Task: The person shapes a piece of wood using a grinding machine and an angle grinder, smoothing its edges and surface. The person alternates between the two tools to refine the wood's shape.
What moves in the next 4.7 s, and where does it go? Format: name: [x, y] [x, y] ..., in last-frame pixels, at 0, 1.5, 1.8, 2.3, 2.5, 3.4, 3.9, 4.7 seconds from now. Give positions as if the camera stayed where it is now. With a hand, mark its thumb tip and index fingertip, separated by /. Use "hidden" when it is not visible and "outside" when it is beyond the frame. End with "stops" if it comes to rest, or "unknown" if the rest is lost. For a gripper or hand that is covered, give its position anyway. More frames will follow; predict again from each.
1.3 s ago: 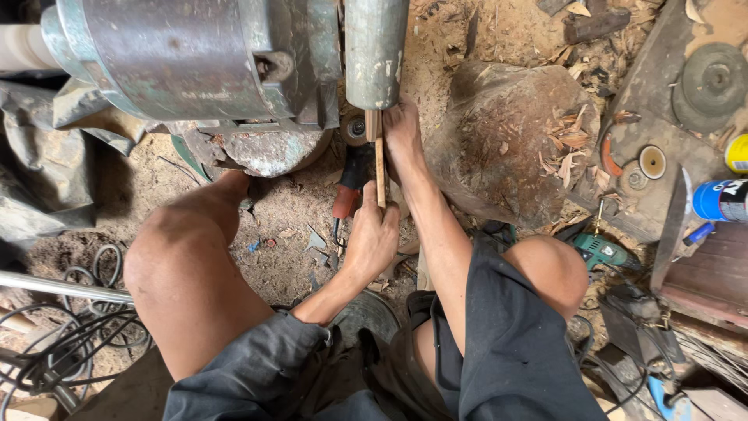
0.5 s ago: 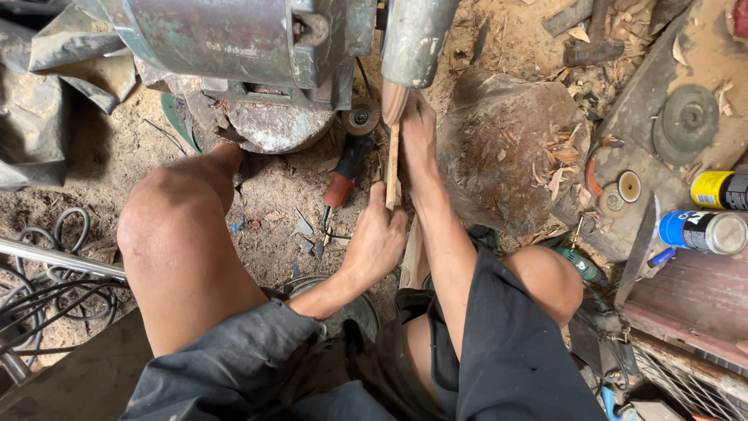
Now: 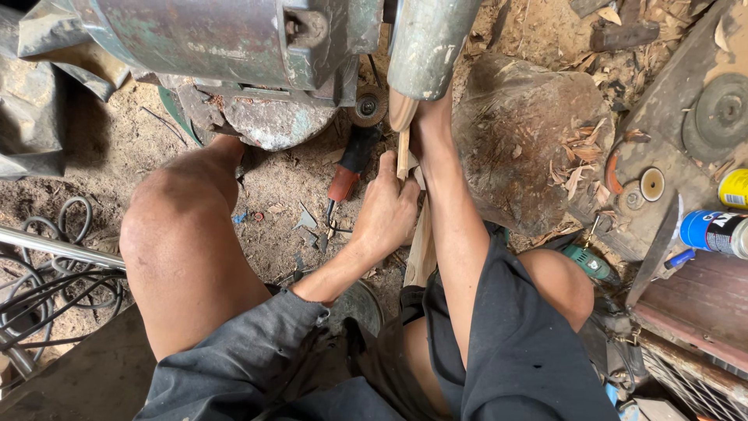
long curved wooden board: [404, 143] [406, 167] [395, 156] [391, 178] [389, 189] [387, 230] [392, 252] [397, 257]
left hand: [407, 186]/[394, 163] [396, 267]/[387, 241] [399, 236]/[388, 214] [394, 266]/[387, 247] [392, 277]/[386, 258] [387, 327]/[381, 305] [391, 353]/[383, 328] [400, 410]/[375, 341]
right hand: [426, 62]/[410, 64] [437, 107]/[425, 89] [418, 70]/[409, 63] [413, 95]/[391, 99] [412, 113]/[395, 109] [410, 179]/[393, 157] [416, 213]/[405, 174] [411, 153]/[404, 119]

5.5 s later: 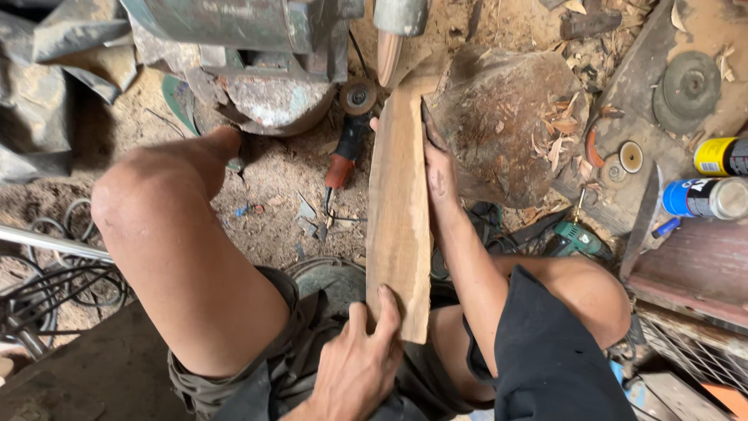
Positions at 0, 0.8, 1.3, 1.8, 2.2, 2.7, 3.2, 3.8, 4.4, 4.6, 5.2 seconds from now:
long curved wooden board: [399, 193] [393, 156] [399, 132] [395, 142] [390, 154] [396, 179] [395, 147] [399, 122] [407, 118] [407, 114] [406, 99]
left hand: [396, 343]/[387, 287] [394, 255]/[378, 210] [403, 191]/[392, 166] [401, 209]/[393, 172] [395, 241]/[386, 203] [398, 288]/[374, 235] [403, 250]/[391, 223] [406, 193]/[394, 172] [409, 142]/[395, 123] [409, 125]/[394, 113] [409, 96]/[391, 85]
right hand: [418, 125]/[405, 95] [409, 78]/[397, 75] [423, 64]/[408, 66] [401, 75]/[400, 63] [409, 74]/[393, 82] [413, 112]/[408, 90] [405, 70]/[396, 59] [409, 48]/[397, 47] [428, 10]/[409, 13] stops

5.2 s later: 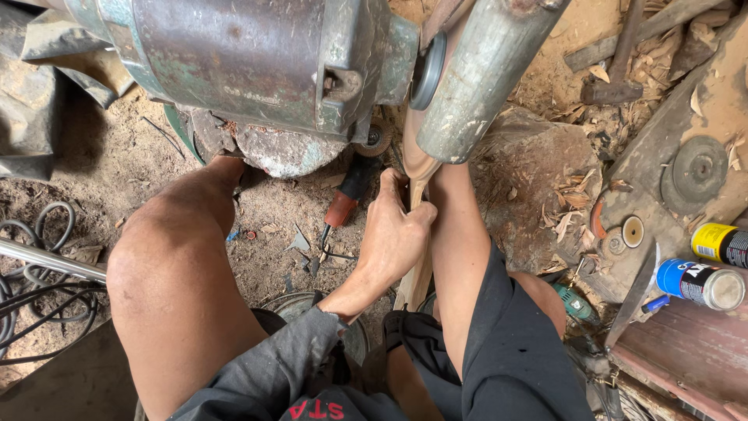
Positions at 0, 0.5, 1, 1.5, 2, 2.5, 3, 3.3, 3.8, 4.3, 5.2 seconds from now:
long curved wooden board: [417, 187] [417, 195] [403, 202] [397, 232] [393, 259] [392, 271] [435, 269] [432, 268] [417, 289] [395, 306] [451, 261]
left hand: [424, 209]/[405, 183] [423, 229]/[403, 196] [415, 295]/[401, 271] [399, 346]/[392, 325] [388, 379]/[385, 354] [385, 392]/[379, 363] [388, 412]/[375, 360] [390, 412]/[375, 361] outside/[378, 393] outside/[364, 390] [468, 413]/[430, 334]
right hand: [450, 86]/[428, 91] [452, 77]/[427, 88] [416, 107]/[400, 123] [422, 150]/[406, 136] [417, 183]/[395, 168] [417, 204]/[395, 179] [473, 221]/[427, 198] [469, 221]/[428, 195] [456, 206]/[426, 181] [424, 185]/[407, 164] [468, 194]/[428, 202]

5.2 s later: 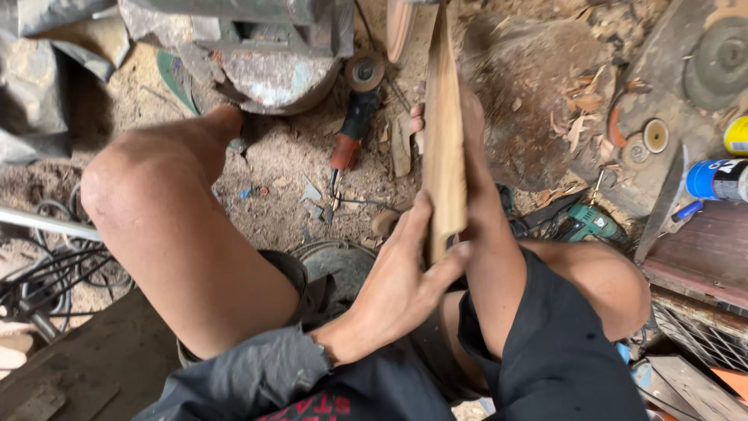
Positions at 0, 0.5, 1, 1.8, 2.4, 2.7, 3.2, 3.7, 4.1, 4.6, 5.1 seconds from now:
long curved wooden board: [444, 129] [415, 108] [400, 95] [408, 88] [402, 100] [412, 115] [397, 109] [404, 85] [410, 78] [415, 87] [471, 6]
left hand: [465, 249]/[424, 183] [410, 208]/[405, 180] [406, 177]/[400, 153] [410, 106]/[402, 93] [404, 187]/[395, 166] [401, 225]/[394, 196] [394, 213]/[388, 192] [404, 165]/[394, 145] [412, 124]/[398, 111] [417, 92]/[401, 76] [399, 123]/[406, 77]
right hand: [460, 70]/[422, 93] [437, 61]/[404, 69] [415, 36]/[388, 70] [423, 5]/[399, 32] [422, 37]/[391, 61] [434, 70]/[391, 100] [416, 52]/[387, 93] [416, 26]/[397, 58] [424, 10]/[402, 28] [432, 42]/[416, 37] outside

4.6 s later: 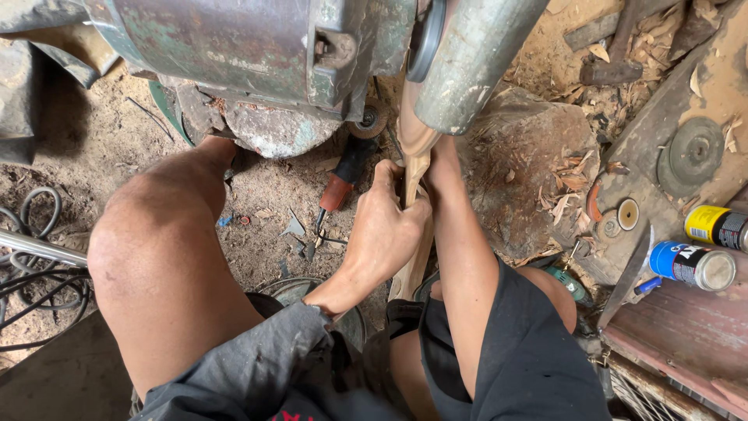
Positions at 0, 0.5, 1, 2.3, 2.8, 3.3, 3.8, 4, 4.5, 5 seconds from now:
long curved wooden board: [415, 170] [473, 107] [619, 206] [470, 169] [430, 145] [406, 158] [400, 168] [401, 182] [390, 216] [428, 233]
left hand: [419, 199]/[404, 175] [398, 212]/[408, 173] [403, 242]/[393, 203] [438, 318]/[416, 255] [433, 235]/[412, 193] [418, 218]/[409, 185] [414, 252]/[406, 217] [411, 269]/[402, 237] [399, 315]/[389, 274] [407, 337]/[410, 304]
right hand: [432, 119]/[416, 108] [478, 94]/[443, 77] [490, 197]/[527, 166] [494, 165]/[457, 149] [468, 81]/[452, 71] [430, 80]/[413, 81] [421, 93]/[398, 112] [429, 113]/[406, 103] [415, 161]/[402, 144] [462, 178]/[430, 165]

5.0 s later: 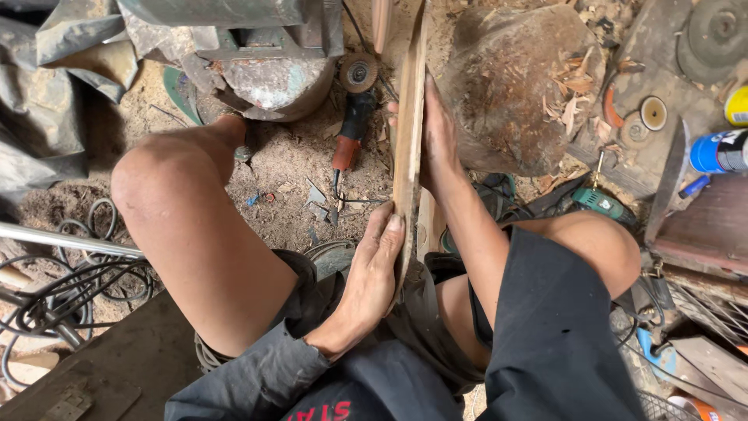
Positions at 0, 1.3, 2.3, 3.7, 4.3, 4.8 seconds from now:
long curved wooden board: [409, 140] [384, 166] [382, 183] [382, 155] [392, 132] [386, 137]
left hand: [394, 226]/[400, 208] [372, 164]/[389, 182] [370, 203]/[385, 218] [366, 153]/[384, 171] [379, 97]/[397, 115] [378, 111]/[392, 132]
right hand: [435, 84]/[408, 87] [396, 58]/[390, 42] [393, 91]/[381, 83] [391, 39]/[389, 23] [409, 19]/[396, 11] [389, 29]/[381, 22]

